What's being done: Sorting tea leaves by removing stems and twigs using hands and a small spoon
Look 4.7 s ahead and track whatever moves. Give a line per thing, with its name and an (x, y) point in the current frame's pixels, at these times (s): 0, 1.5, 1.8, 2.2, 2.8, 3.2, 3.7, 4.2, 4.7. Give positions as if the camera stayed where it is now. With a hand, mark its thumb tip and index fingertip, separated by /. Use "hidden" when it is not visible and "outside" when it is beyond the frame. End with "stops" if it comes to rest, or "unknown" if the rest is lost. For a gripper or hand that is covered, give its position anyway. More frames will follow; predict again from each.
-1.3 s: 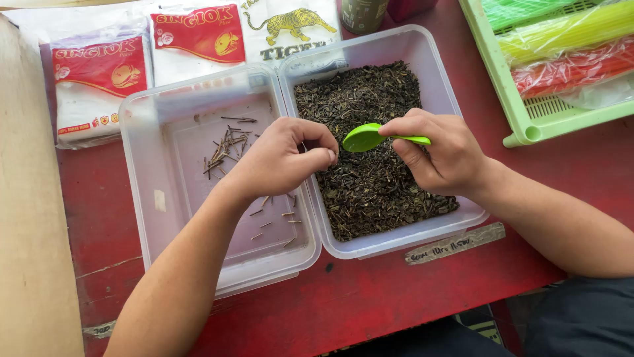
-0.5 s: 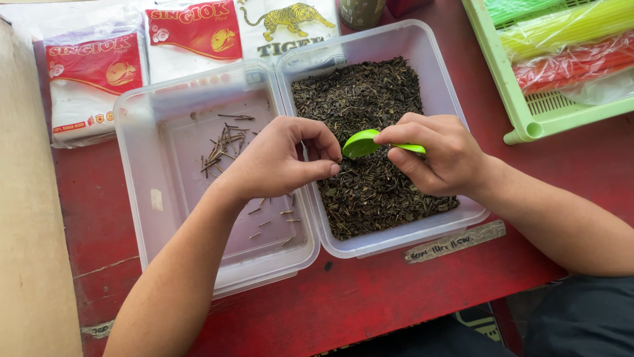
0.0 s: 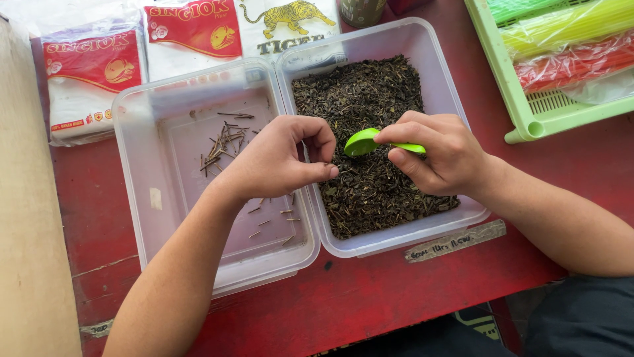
green plastic spoon: (373, 140) (384, 142) (394, 145) (404, 147) (392, 150) (383, 147) (389, 142) (394, 113) (399, 103)
left hand: (334, 170)/(329, 164) (348, 174)/(347, 174) (329, 144)/(330, 140) (271, 172)/(269, 180) (337, 169)/(328, 172) (348, 170)/(330, 165) (354, 160)/(332, 163) (340, 162)/(330, 161) (333, 150)/(328, 152)
right hand: (393, 149)/(373, 140) (398, 138)/(386, 136) (409, 139)/(398, 136) (423, 138)/(411, 136) (411, 148)/(399, 140) (400, 126)/(391, 132) (405, 115)/(396, 127) (409, 126)/(398, 111) (403, 131)/(397, 107)

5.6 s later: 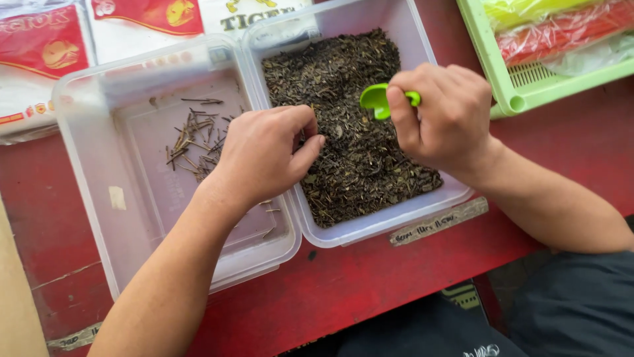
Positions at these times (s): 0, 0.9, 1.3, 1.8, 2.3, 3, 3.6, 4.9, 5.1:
green plastic spoon: (383, 100) (396, 152) (406, 136) (444, 155) (410, 148) (383, 115) (370, 71) (369, 75) (370, 67)
left hand: (318, 141)/(305, 142) (316, 140)/(305, 142) (316, 141)/(305, 145) (316, 143)/(306, 143) (315, 140)/(305, 142) (314, 141)/(306, 142) (314, 142)/(309, 141) (316, 129)/(313, 128) (317, 123)/(308, 131)
right hand: (390, 89)/(395, 92) (394, 135)/(385, 140) (421, 134)/(406, 126) (416, 148)/(456, 142) (397, 142)/(407, 144) (383, 112)/(387, 103) (387, 65)/(383, 62) (392, 81)/(386, 76) (395, 67)/(387, 59)

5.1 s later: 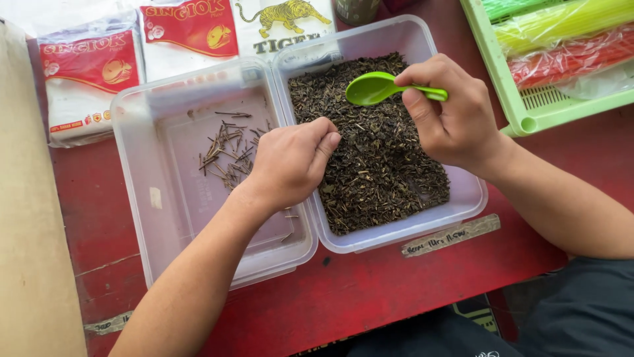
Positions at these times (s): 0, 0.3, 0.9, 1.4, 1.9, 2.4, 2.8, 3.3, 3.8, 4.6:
green plastic spoon: (386, 88) (377, 91) (381, 107) (381, 111) (382, 112) (389, 119) (393, 118) (389, 117) (387, 115) (386, 107)
left hand: (336, 137)/(328, 144) (336, 151)/(332, 146) (333, 140)/(341, 139) (327, 137)/(329, 147) (330, 127)/(332, 129) (316, 150)/(323, 141) (272, 128)/(282, 123) (282, 134)/(285, 115) (243, 167)/(251, 169) (329, 143)/(323, 136)
right hand: (408, 89)/(402, 82) (396, 99)/(386, 89) (401, 124)/(390, 112) (401, 125)/(388, 113) (399, 128)/(388, 115) (404, 140)/(392, 124) (408, 143)/(397, 126) (405, 140)/(394, 124) (402, 131)/(394, 119) (401, 112)/(394, 106)

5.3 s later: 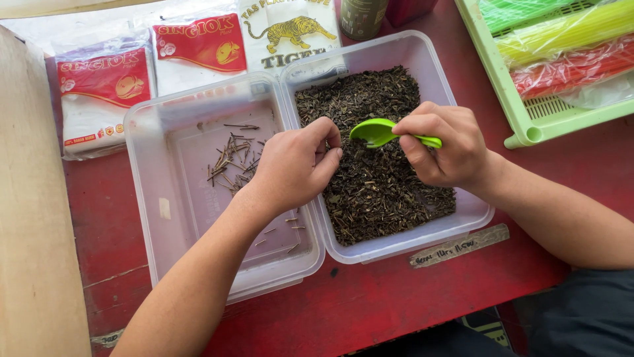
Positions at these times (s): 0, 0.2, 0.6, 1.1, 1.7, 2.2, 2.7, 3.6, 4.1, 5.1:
green plastic spoon: (386, 132) (386, 136) (391, 135) (386, 132) (387, 134) (390, 131) (396, 108) (382, 122) (398, 106) (416, 101)
left hand: (337, 153)/(334, 148) (339, 152)/(336, 142) (344, 153)/(338, 149) (347, 163)/(345, 157) (345, 156)/(349, 153) (340, 144)/(344, 145) (341, 142)/(340, 153) (343, 159)/(341, 155) (335, 149)/(347, 148) (349, 167)/(327, 165)
right hand: (403, 134)/(394, 131) (406, 137)/(397, 132) (413, 135)/(404, 129) (403, 145)/(395, 136) (403, 144)/(396, 137) (407, 140)/(401, 134) (410, 110)/(404, 105) (397, 125)/(390, 121) (413, 105)/(406, 102) (451, 91)/(439, 89)

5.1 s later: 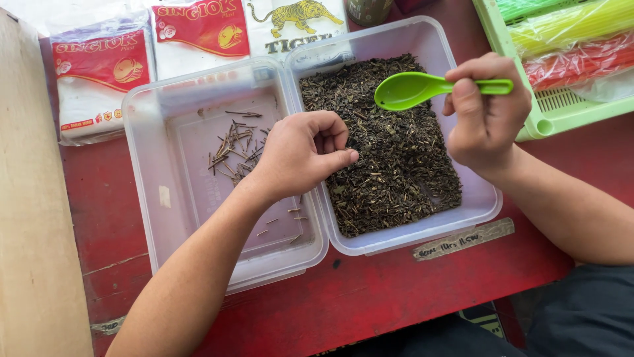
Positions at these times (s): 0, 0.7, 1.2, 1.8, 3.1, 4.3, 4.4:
green plastic spoon: (428, 89) (423, 95) (419, 100) (416, 102) (406, 112) (386, 96) (387, 101)
left hand: (355, 157)/(333, 154) (356, 159)/(334, 155) (356, 141)/(339, 151) (337, 148)/(310, 153) (295, 166)/(274, 173) (327, 144)/(311, 151) (331, 141)/(316, 151)
right hand: (465, 79)/(452, 77) (453, 78)/(444, 80) (446, 81)/(436, 86) (441, 86)/(433, 88) (423, 88)/(415, 96) (404, 104)/(397, 93) (402, 101)/(394, 97)

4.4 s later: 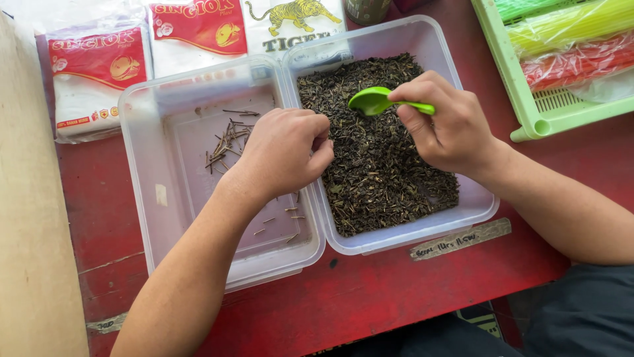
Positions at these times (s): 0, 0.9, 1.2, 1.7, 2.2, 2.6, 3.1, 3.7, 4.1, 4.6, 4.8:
green plastic spoon: (383, 100) (397, 113) (393, 126) (394, 118) (394, 118) (393, 119) stops
left hand: (328, 140)/(312, 150) (334, 143)/(317, 147) (342, 144)/(325, 147) (351, 160)/(341, 155) (349, 165)/(344, 158) (352, 161)/(345, 155) (350, 161)/(346, 154) (345, 137)/(348, 141) (342, 123)/(346, 125) (335, 138)/(345, 134) (336, 139)/(346, 136)
right hand: (399, 100)/(391, 97) (417, 101)/(406, 102) (413, 132)/(402, 124) (416, 120)/(404, 113) (414, 118)/(405, 112) (411, 121)/(403, 117) stops

